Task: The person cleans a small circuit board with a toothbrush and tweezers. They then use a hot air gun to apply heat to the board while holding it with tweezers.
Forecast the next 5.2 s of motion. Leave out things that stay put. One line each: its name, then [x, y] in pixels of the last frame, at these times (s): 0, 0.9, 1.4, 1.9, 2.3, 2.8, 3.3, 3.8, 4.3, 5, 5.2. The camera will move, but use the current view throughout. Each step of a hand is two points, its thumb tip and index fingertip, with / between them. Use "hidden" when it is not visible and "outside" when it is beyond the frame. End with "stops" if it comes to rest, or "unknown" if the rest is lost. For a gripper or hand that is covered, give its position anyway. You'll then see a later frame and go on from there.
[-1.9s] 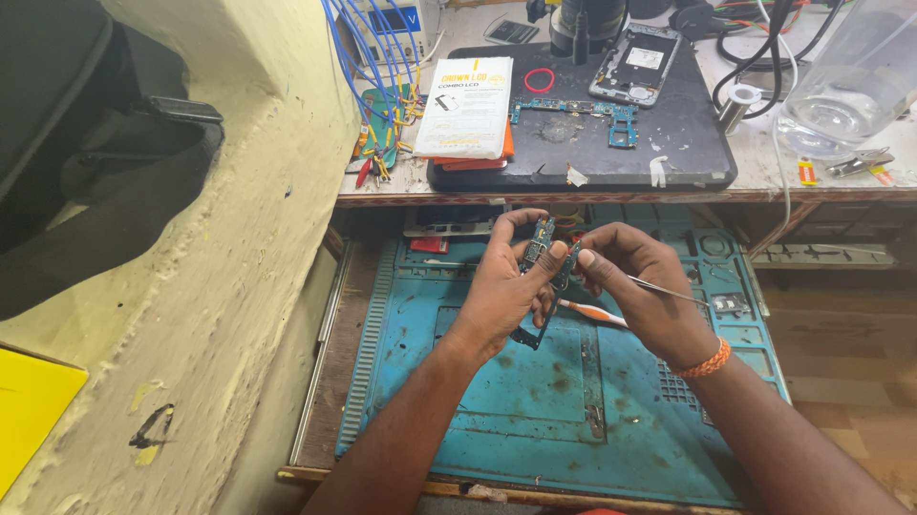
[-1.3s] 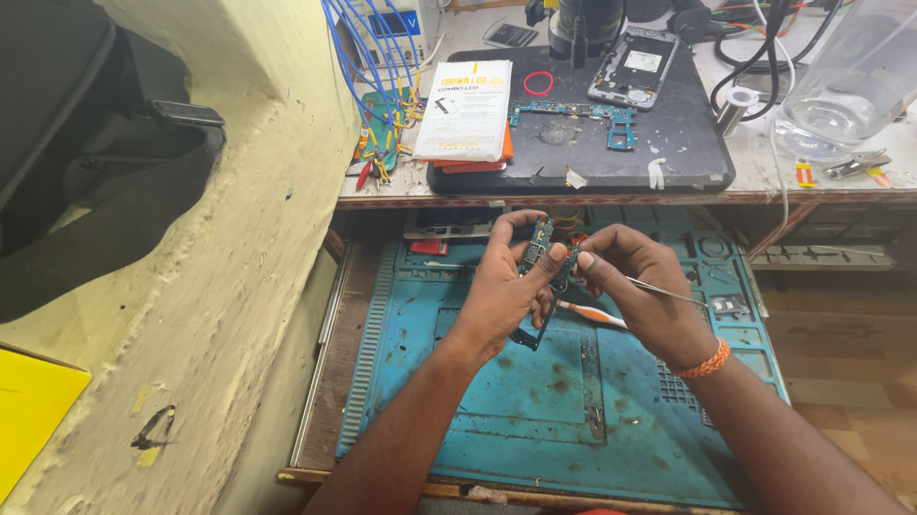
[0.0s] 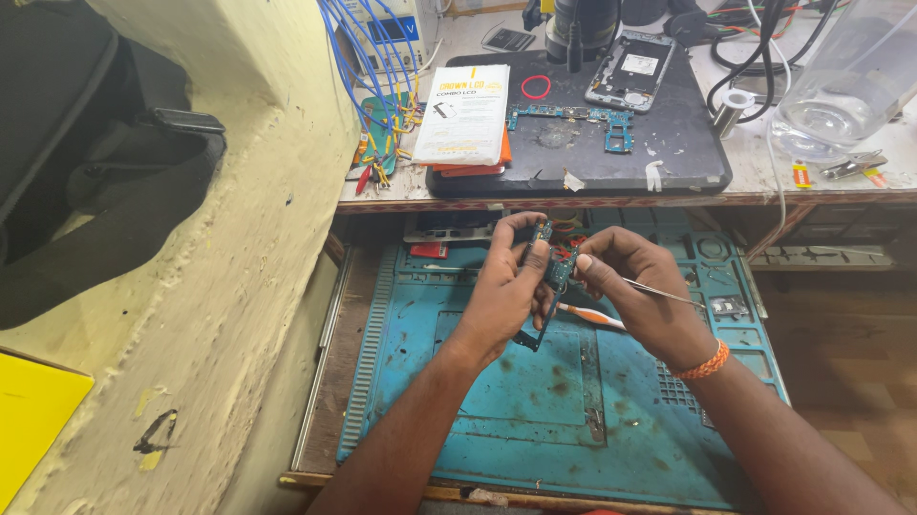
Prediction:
small teal circuit board: [549, 269] [549, 264] [544, 259] [560, 257] [530, 257] [533, 264] stops
metal tweezers: [651, 289] [646, 285] [635, 271] [652, 238] [646, 255] [620, 287] [621, 286] [622, 285] [633, 265] [623, 281] [622, 281]
left hand: [545, 244]/[544, 221] [558, 253]/[564, 225] [556, 250]/[551, 229] [544, 240]/[562, 231] [508, 216]/[571, 236] [520, 226]/[574, 251] [524, 228]/[571, 260] stops
right hand: [581, 265]/[579, 264] [583, 258]/[578, 258] [586, 259]/[587, 242] [615, 227]/[600, 225] [607, 242]/[612, 217] [573, 278]/[571, 253] [578, 276]/[577, 251] [577, 277]/[575, 253] [593, 260]/[583, 240] [576, 275]/[575, 259] [576, 274]/[573, 257]

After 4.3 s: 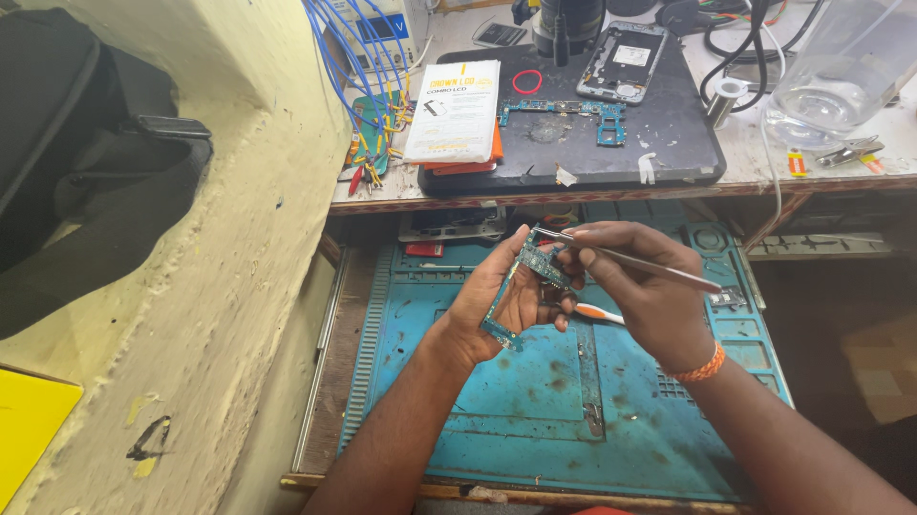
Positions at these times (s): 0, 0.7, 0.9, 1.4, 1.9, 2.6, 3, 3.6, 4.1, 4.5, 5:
metal tweezers: [628, 259] [618, 275] [617, 275] [619, 274] [619, 273] [620, 274] [620, 275] [724, 249] outside outside outside
left hand: [521, 226]/[570, 256] [520, 225]/[565, 254] [520, 226]/[568, 253] [520, 225]/[567, 255] [522, 226]/[567, 255] [522, 225]/[566, 254] [521, 227]/[568, 255] [522, 226]/[586, 242] stops
right hand: [587, 255]/[577, 234] [570, 270]/[569, 254] [571, 269]/[567, 253] [572, 269]/[571, 248] [573, 268]/[569, 253] [576, 266]/[572, 250] [574, 269]/[570, 253] [655, 231]/[655, 218] outside outside outside

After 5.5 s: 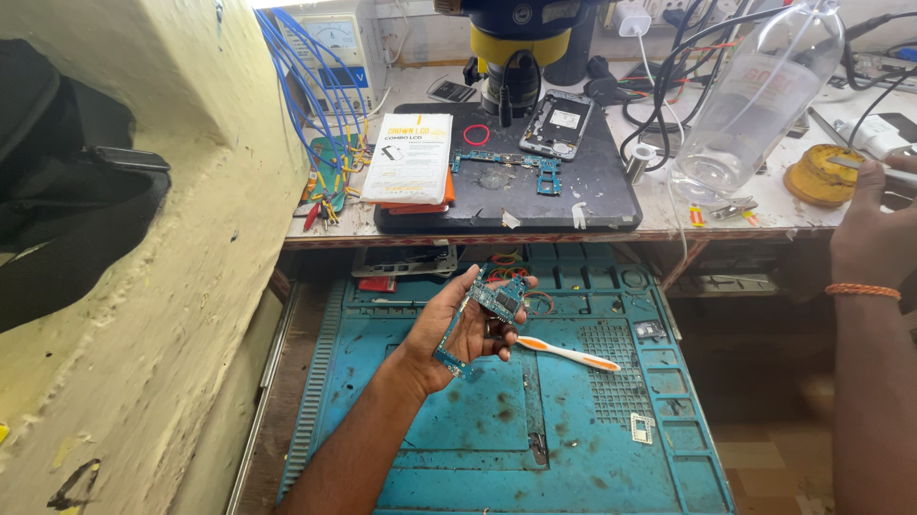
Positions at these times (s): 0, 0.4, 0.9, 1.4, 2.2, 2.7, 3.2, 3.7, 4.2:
small teal circuit board: [490, 300] [492, 300] [492, 300] [494, 301] [495, 299] [495, 303] [496, 307] [500, 314] [501, 319]
metal tweezers: [885, 170] [883, 160] [887, 155] [861, 154] [856, 150] [873, 142] [765, 216] [599, 330] [578, 331]
left hand: [473, 267]/[529, 283] [476, 266]/[533, 283] [475, 266]/[532, 283] [475, 269]/[534, 283] [479, 266]/[537, 284] [479, 268]/[537, 288] [479, 271]/[530, 285] [483, 275]/[520, 296] [489, 279]/[526, 306]
right hand: [872, 167]/[888, 161] [864, 169]/[871, 167] [864, 158]/[865, 170] [876, 150]/[863, 154] [872, 140]/[867, 144] [885, 153]/[877, 154] [860, 241]/[849, 231] [587, 330]/[585, 306] [570, 335]/[567, 310]

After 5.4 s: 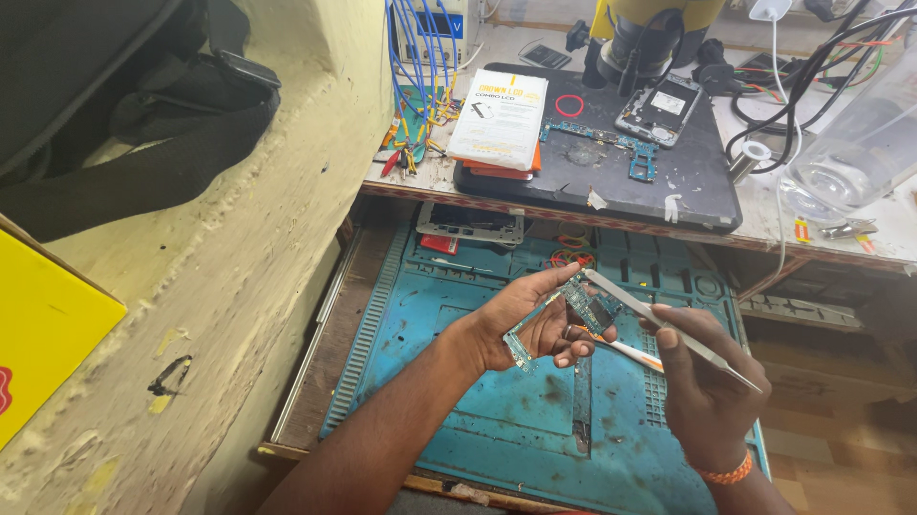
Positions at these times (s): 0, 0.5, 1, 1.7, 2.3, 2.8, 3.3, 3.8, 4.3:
small teal circuit board: [577, 302] [577, 303] [578, 308] [547, 330] [563, 325] [590, 319] [588, 324] [579, 328] [569, 359]
metal tweezers: [671, 330] [671, 325] [705, 307] [688, 303] [708, 300] [673, 320] [670, 322] [696, 312] [714, 312]
left hand: [573, 261]/[615, 306] [573, 262]/[614, 307] [572, 268]/[605, 301] [559, 275]/[561, 305] [569, 342]/[572, 320] [579, 322]/[589, 311] [581, 327]/[590, 317] [575, 333]/[575, 320] [562, 355]/[557, 337]
right hand: [664, 329]/[663, 307] [666, 325]/[663, 303] [703, 309]/[693, 289] [679, 291]/[670, 275] [707, 303]/[699, 289] [673, 322]/[665, 306] [665, 325]/[659, 309] [692, 313]/[686, 298] [712, 308]/[704, 299]

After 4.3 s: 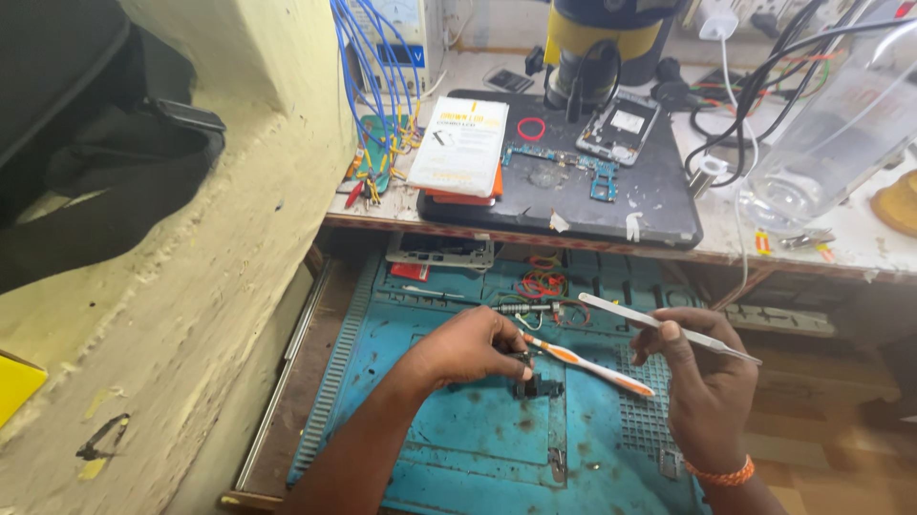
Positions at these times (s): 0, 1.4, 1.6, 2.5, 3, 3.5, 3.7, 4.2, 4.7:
small teal circuit board: [533, 385] [509, 393] stops
metal tweezers: [669, 329] [851, 221] [900, 138] hidden hidden hidden hidden hidden [683, 123]
clear plastic spray bottle: [831, 143] [831, 143] [831, 143] outside outside outside stops
left hand: [527, 380]/[523, 361] [536, 328]/[508, 325] [533, 329]/[510, 324] [532, 332]/[509, 328] [531, 332]/[508, 327] [528, 333]/[506, 328] [527, 323]/[505, 319] stops
right hand: [666, 326]/[659, 316] [826, 220]/[849, 222] [815, 134]/outside outside outside [794, 173]/[786, 133] [732, 99]/[740, 69] [682, 33]/[681, 13] [682, 134]/[694, 103]

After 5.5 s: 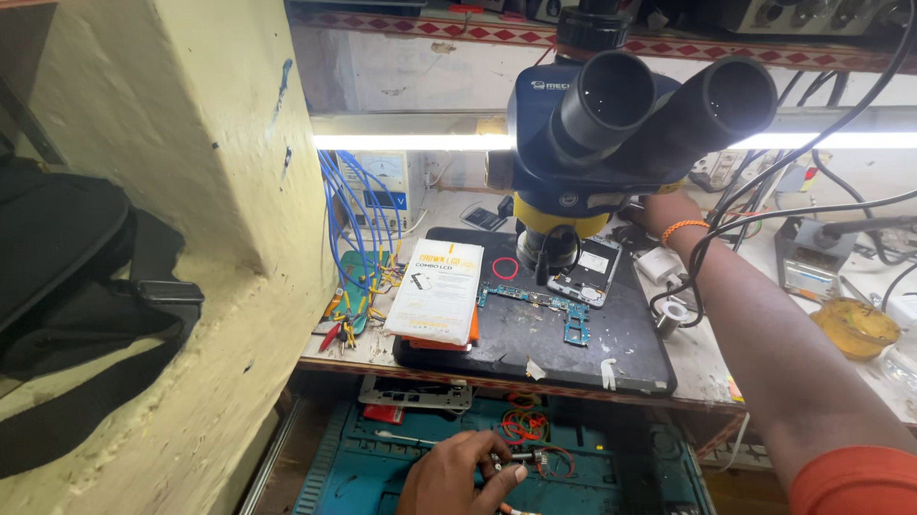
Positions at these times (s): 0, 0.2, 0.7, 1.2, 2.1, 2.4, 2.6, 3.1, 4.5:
metal tweezers: [668, 208] [670, 197] [674, 170] [668, 185] [663, 175] [662, 173] [658, 180] [715, 254] [847, 23]
black power plug: [630, 212] [632, 215] hidden hidden hidden hidden [695, 173] [711, 197] [711, 197]
left hand: [518, 472]/[498, 468] [521, 480]/[501, 474] [521, 457]/[501, 448] [528, 465]/[507, 461] [526, 467]/[502, 463] [516, 474]/[495, 472] [513, 470]/[492, 468] [521, 474]/[499, 467] unknown
right hand: [624, 217]/[628, 181] [624, 220]/[627, 184] [657, 181]/[665, 184] [657, 190]/[667, 191] [654, 184]/[669, 182] [655, 189]/[668, 180] [663, 199]/[668, 186] [702, 268]/[731, 259] [808, 41]/[827, 61]

